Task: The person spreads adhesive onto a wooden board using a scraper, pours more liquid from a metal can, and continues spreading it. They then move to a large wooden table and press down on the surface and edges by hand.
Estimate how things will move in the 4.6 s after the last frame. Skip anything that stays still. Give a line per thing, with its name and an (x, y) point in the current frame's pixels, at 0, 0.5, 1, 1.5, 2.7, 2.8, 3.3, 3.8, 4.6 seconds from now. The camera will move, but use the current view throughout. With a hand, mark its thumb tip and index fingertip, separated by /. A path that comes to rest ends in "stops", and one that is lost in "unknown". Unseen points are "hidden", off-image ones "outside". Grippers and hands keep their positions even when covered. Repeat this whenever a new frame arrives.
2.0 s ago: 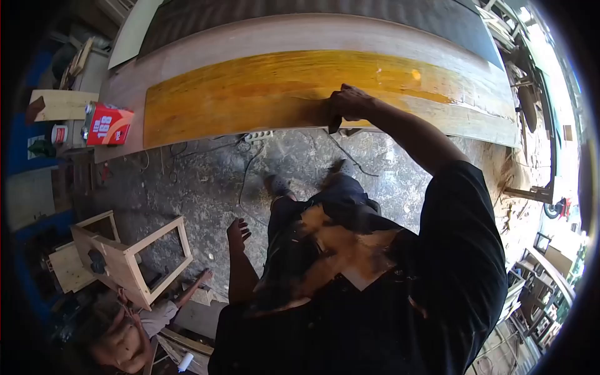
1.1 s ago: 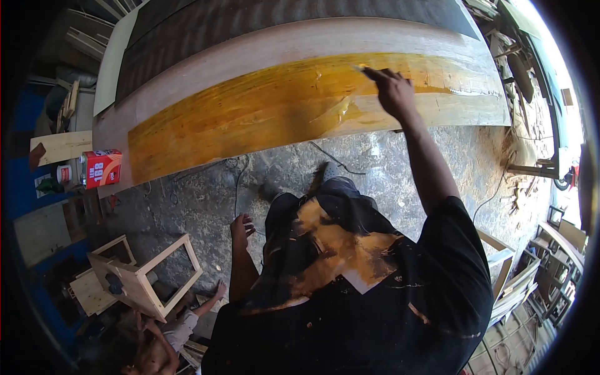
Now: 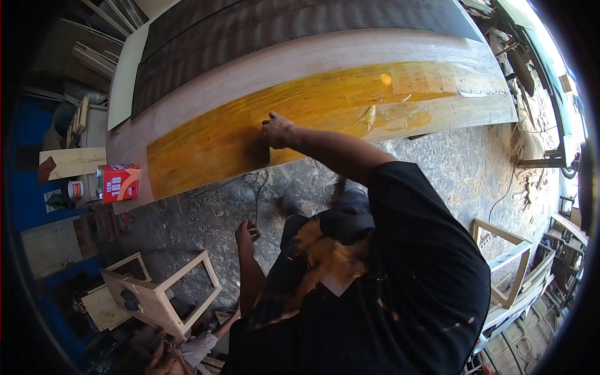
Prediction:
flat metal scraper: (265, 150) (404, 109) (444, 127) (395, 86) (257, 171) (266, 162) (288, 172) (254, 167) (431, 112)
left hand: (244, 220)/(251, 221) (283, 231)/(288, 233) (276, 202)/(281, 206) (269, 211)/(274, 214) (219, 235)/(226, 237) (220, 239)/(226, 241) (223, 241)/(228, 242) (223, 242)/(229, 244) (263, 198)/(269, 201)
right hand: (271, 142)/(271, 139) (414, 99)/(407, 101) (454, 138)/(451, 123) (406, 100)/(402, 87) (255, 179)/(256, 173) (265, 172)/(265, 165) (284, 177)/(297, 169) (258, 172)/(262, 171) (426, 112)/(432, 110)

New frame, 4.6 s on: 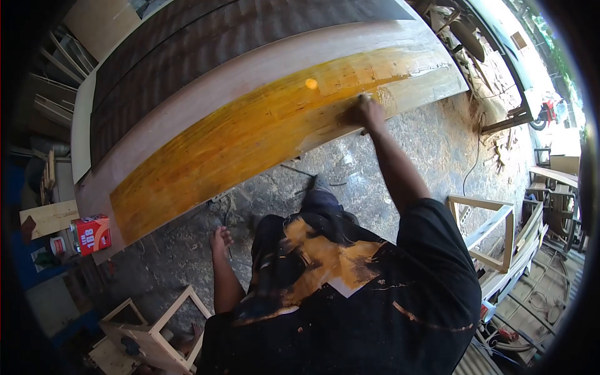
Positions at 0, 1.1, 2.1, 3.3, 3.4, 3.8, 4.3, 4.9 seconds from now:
flat metal scraper: (361, 105) (299, 134) (424, 68) (288, 142) (306, 141) (376, 104) (268, 121) (384, 109)
left hand: (218, 227)/(224, 229) (245, 223)/(251, 224) (298, 181)/(303, 185) (301, 260)/(307, 256) (300, 258)/(306, 254) (324, 223)/(329, 220) (353, 263)/(356, 258) (326, 217)/(329, 214)
right hand: (355, 107)/(363, 102) (312, 134)/(306, 142) (432, 74)/(426, 69) (299, 128)/(290, 146) (313, 125)/(305, 142) (380, 94)/(371, 104) (275, 108)/(267, 123) (388, 94)/(381, 110)

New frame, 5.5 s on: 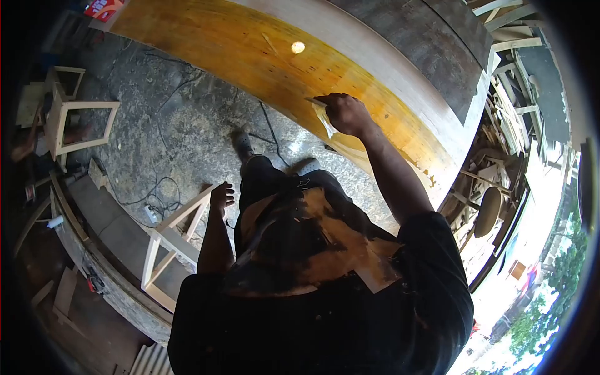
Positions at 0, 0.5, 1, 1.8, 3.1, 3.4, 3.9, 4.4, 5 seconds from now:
flat metal scraper: (319, 100) (267, 107) (282, 102) (267, 51) (426, 181) (413, 200) (270, 37) (353, 140) (367, 163)
left hand: (226, 182)/(232, 186) (159, 132)/(165, 136) (184, 101)/(187, 108) (174, 161)/(181, 167) (251, 129)/(252, 136) (259, 115)/(261, 123) (202, 175)/(209, 179) (217, 153)/(223, 159) (237, 138)/(238, 145)
right hand: (332, 106)/(319, 96) (271, 117)/(262, 105) (283, 114)/(285, 98) (283, 49)/(274, 48) (423, 192)/(426, 179) (416, 208)/(411, 193) (281, 35)/(264, 34) (370, 146)/(352, 139) (368, 175)/(369, 158)

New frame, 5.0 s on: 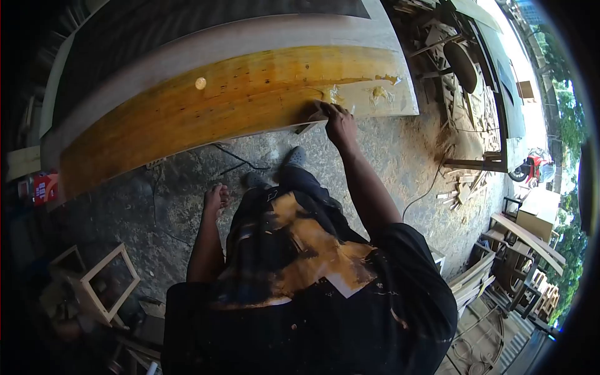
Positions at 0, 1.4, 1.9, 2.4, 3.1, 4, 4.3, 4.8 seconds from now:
flat metal scraper: (322, 112) (286, 78) (373, 87) (336, 107) (362, 107) (404, 90) (405, 85) (405, 81)
left hand: (220, 185)/(226, 189) (270, 189)/(276, 191) (260, 161)/(265, 165) (259, 167)/(264, 172) (269, 182)/(275, 186) (285, 155)/(288, 160) (280, 159)/(283, 164) (287, 166)/(291, 171)
right hand: (331, 119)/(320, 107) (298, 73)/(294, 74) (384, 88)/(372, 85) (350, 102)/(337, 98) (371, 100)/(363, 106) (414, 100)/(406, 88) (413, 86)/(403, 82) (415, 83)/(406, 76)

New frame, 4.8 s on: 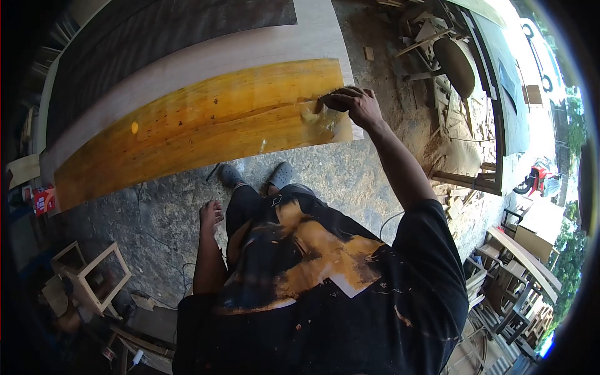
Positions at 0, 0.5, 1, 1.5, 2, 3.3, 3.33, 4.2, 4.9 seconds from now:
flat metal scraper: (333, 101) (338, 127) (287, 101) (332, 113) (254, 144) (178, 160) (175, 164) (319, 129) (114, 214)
left hand: (213, 199)/(219, 203) (220, 182)/(226, 186) (201, 188)/(207, 192) (184, 192)/(190, 196) (196, 179)/(200, 184) (173, 198)/(178, 202) (172, 197)/(177, 202) (192, 222)/(198, 224) (151, 263)/(158, 262)
right hand: (348, 102)/(335, 95) (352, 141)/(341, 128) (294, 112)/(293, 100) (347, 121)/(337, 112) (261, 142)/(262, 141) (186, 166)/(186, 153) (182, 166)/(181, 156) (332, 139)/(319, 128) (119, 214)/(115, 207)

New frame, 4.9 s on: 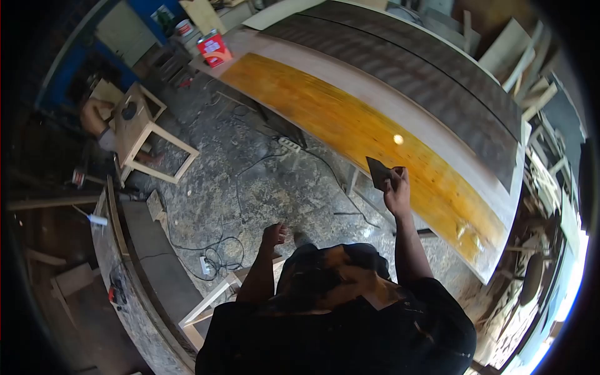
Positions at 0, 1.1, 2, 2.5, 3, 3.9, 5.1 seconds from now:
flat metal scraper: (379, 173) (302, 53) (249, 49) (242, 48) (238, 48) (248, 53) (325, 237)
red metal adhesive can: (214, 49) (213, 43) (212, 45) (210, 42) (210, 42) (211, 42) (284, 62)
small round metal cap: (214, 32) (214, 32) (211, 27) (196, 16) (225, 62) (221, 60) hidden
left hand: (280, 221)/(286, 228) (215, 35)/(215, 36) (213, 31)/(214, 27) (201, 19)/(200, 17) (228, 65)/(228, 67) (203, 50)/(201, 49) (263, 49)/(275, 38)
right hand: (387, 181)/(388, 173) (306, 56)/(306, 54) (246, 47)/(253, 51) (239, 45)/(247, 50) (236, 47)/(243, 50) (246, 51)/(252, 54) (320, 237)/(326, 239)

